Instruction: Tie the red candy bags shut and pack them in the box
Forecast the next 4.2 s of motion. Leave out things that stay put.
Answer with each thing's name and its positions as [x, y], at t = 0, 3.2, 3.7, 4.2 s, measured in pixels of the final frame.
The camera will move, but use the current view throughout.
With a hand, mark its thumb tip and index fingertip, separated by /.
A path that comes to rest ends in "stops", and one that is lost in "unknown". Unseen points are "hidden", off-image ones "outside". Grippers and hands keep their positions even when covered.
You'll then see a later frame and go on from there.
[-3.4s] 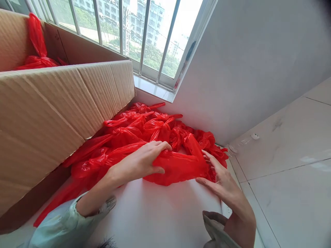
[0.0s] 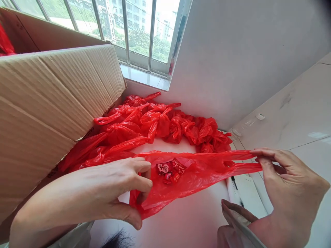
red plastic candy bag: [173, 178] [181, 177] [186, 179] [179, 168]
left hand: [137, 220]/[136, 205] [140, 197]/[156, 126] [170, 181]/[179, 148] [169, 132]/[172, 150]

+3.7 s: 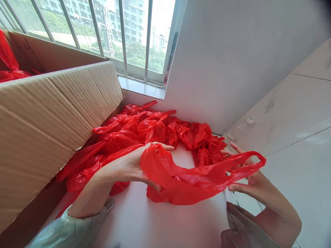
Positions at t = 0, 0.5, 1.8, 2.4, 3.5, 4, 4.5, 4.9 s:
red plastic candy bag: [181, 183] [174, 173] [162, 187] [156, 194] [168, 189] [177, 160] [177, 168] [167, 168]
left hand: [165, 185]/[173, 154] [164, 139]/[167, 156] [178, 151]/[182, 173] [178, 171]/[175, 166] [181, 180]/[185, 178] [159, 160]/[148, 170] [152, 165]/[140, 178] [149, 169]/[136, 179]
right hand: [230, 181]/[240, 150] [219, 155]/[213, 152] [192, 160]/[193, 159] [179, 194]/[166, 182] [181, 162]/[174, 163] [208, 148]/[206, 152] [215, 147]/[212, 148] [199, 155]/[198, 159]

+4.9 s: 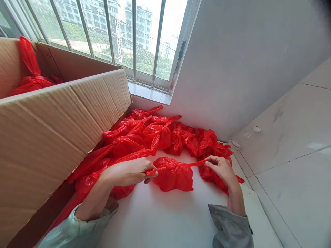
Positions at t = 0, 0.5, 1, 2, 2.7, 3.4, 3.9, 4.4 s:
red plastic candy bag: [173, 174] [172, 175] [162, 172] [162, 153] stops
red plastic candy bag: [191, 143] [191, 143] [191, 143] [190, 140] [193, 187] [193, 196] [194, 190] [194, 186]
left hand: [156, 174]/[144, 184] [154, 179]/[142, 186] [143, 207]/[152, 189] [149, 188]/[156, 171] [165, 211]/[170, 197] [187, 199]/[191, 177] [177, 176]/[178, 181] [186, 200]/[185, 169]
right hand: [205, 162]/[205, 166] [202, 173]/[198, 155] [174, 160]/[164, 155] [182, 141]/[185, 139] [211, 176]/[208, 169] [196, 182]/[190, 183] [218, 177]/[217, 180] [212, 184]/[207, 160]

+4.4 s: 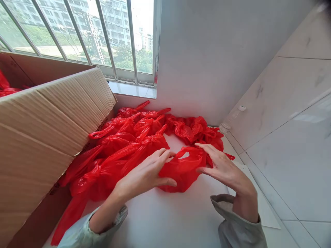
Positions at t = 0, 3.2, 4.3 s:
red plastic candy bag: [182, 170] [178, 176] [181, 176]
left hand: [175, 183]/[173, 157] [159, 203]/[174, 161] [157, 210]/[176, 172]
right hand: [200, 165]/[194, 145] [187, 172]/[181, 164] [197, 171]/[191, 161]

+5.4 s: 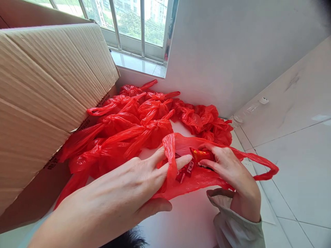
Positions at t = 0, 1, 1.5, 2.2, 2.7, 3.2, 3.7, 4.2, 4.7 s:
red plastic candy bag: [189, 167] [184, 167] [182, 166] [196, 167] [193, 187] [196, 199] [185, 185] [181, 173] [183, 172]
left hand: [164, 199]/[184, 158] [161, 202]/[181, 167] [163, 197]/[175, 171] [168, 158]/[170, 153] [190, 175]/[190, 120] [206, 188]/[217, 177] [191, 154]/[193, 156] [173, 170]/[174, 133] [185, 183]/[180, 175]
right hand: [201, 158]/[198, 150] [193, 171]/[185, 156] [192, 164]/[181, 167] [280, 151]/[282, 150] [277, 149]/[286, 150] [232, 200]/[226, 192] [192, 177]/[193, 144] [201, 155]/[199, 159] [198, 144]/[196, 147]

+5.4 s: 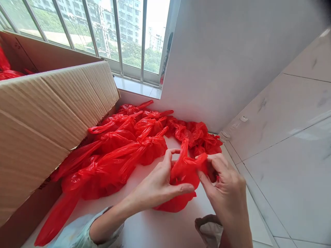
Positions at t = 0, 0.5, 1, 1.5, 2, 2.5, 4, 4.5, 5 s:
red plastic candy bag: [179, 185] [176, 192] [165, 197] [165, 198] [173, 192] [174, 187] [155, 186] [150, 176] [148, 177]
right hand: [198, 167]/[195, 165] [181, 193]/[179, 162] [189, 184]/[188, 184] [192, 171]/[180, 153] [183, 163]/[176, 162] [203, 161]/[197, 164] [162, 174]/[148, 174] [160, 169]/[145, 159] [165, 127]/[168, 121]

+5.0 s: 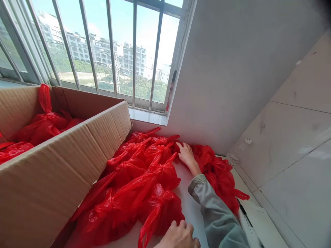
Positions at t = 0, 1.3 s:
red plastic candy bag: [162, 210] [148, 200]
red plastic candy bag: [188, 153] [198, 195]
left hand: outside/[192, 244] [169, 206]/[177, 196]
right hand: [176, 151]/[177, 145] [212, 194]/[201, 195]

